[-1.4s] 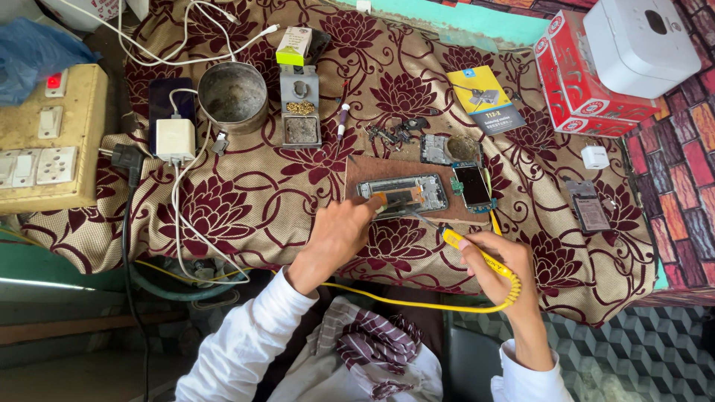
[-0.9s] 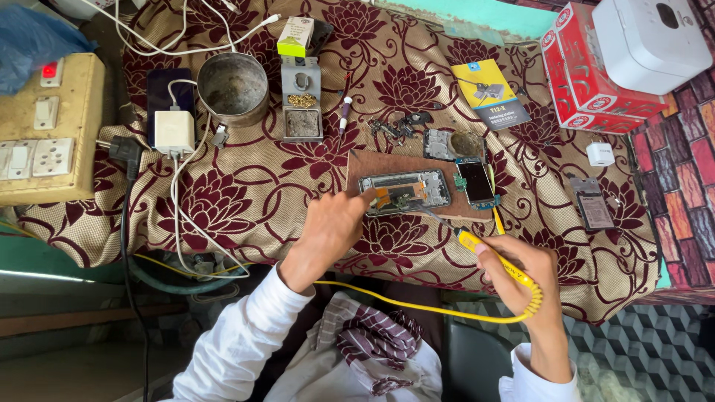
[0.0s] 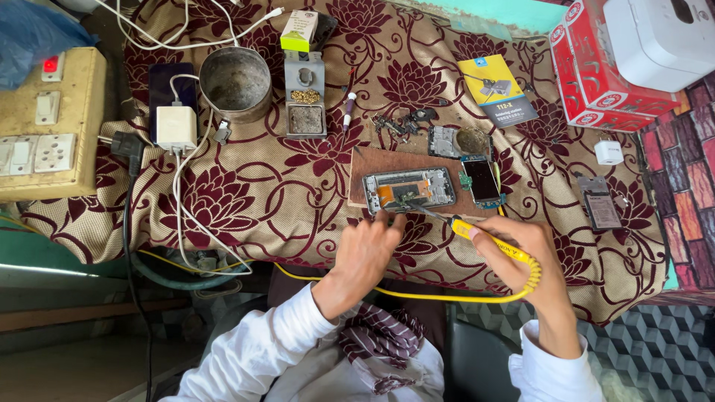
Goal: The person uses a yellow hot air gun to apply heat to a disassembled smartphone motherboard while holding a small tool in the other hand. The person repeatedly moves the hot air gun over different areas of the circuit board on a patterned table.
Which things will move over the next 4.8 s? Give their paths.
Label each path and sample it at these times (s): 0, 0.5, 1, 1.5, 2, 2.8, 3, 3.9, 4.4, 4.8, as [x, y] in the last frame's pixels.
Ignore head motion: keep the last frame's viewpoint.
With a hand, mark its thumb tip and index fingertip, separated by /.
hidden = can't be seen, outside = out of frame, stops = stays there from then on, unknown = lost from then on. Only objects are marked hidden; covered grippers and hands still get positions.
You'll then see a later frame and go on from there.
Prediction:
yellow soldering iron with coiled cord: [469, 231] [463, 225] [463, 225] [460, 219] [460, 217] stops
small green screwdriver with white cap: hidden hidden hidden hidden hidden hidden [387, 204] [410, 168] [413, 167] [418, 168]
left hand: [382, 237]/[397, 211] [384, 241]/[397, 213] [385, 241]/[397, 214] [387, 242]/[398, 215] [388, 242]/[396, 218] [380, 239]/[391, 217] [370, 211]/[385, 194] [420, 179]/[422, 170] stops
right hand: [477, 239]/[474, 238] [471, 232]/[470, 234] [471, 230]/[473, 238] [459, 227]/[464, 231] [462, 220]/[468, 230] [464, 221]/[470, 230] [465, 222]/[468, 229] [464, 222]/[472, 231] [464, 223]/[469, 230] [465, 215]/[470, 220]

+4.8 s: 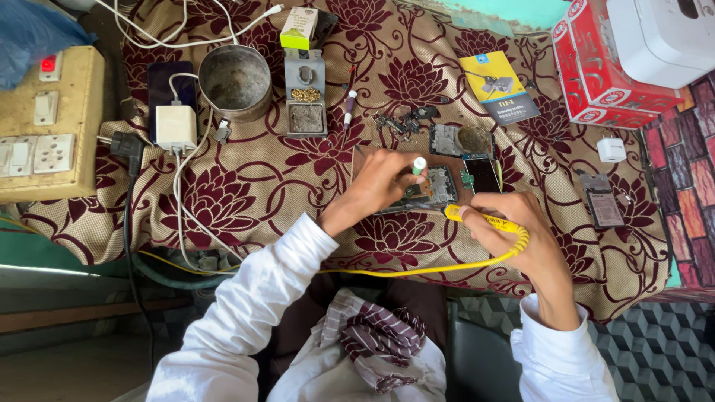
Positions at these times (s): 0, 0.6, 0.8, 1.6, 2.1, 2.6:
yellow soldering iron with coiled cord: [463, 214] [454, 216] [454, 220] [466, 234] [462, 239] [476, 242]
small green screwdriver with white cap: [418, 170] [418, 168] [418, 168] [413, 166] [412, 166] [402, 167]
left hand: [422, 179]/[422, 171] [422, 178]/[422, 170] [420, 178]/[421, 170] [417, 177]/[419, 171] [416, 177]/[418, 169] [410, 177]/[410, 162]
right hand: [465, 216]/[471, 220] [453, 227]/[453, 222] [456, 229]/[456, 228] [470, 240]/[470, 235] [465, 245]/[465, 240] [480, 245]/[479, 236]

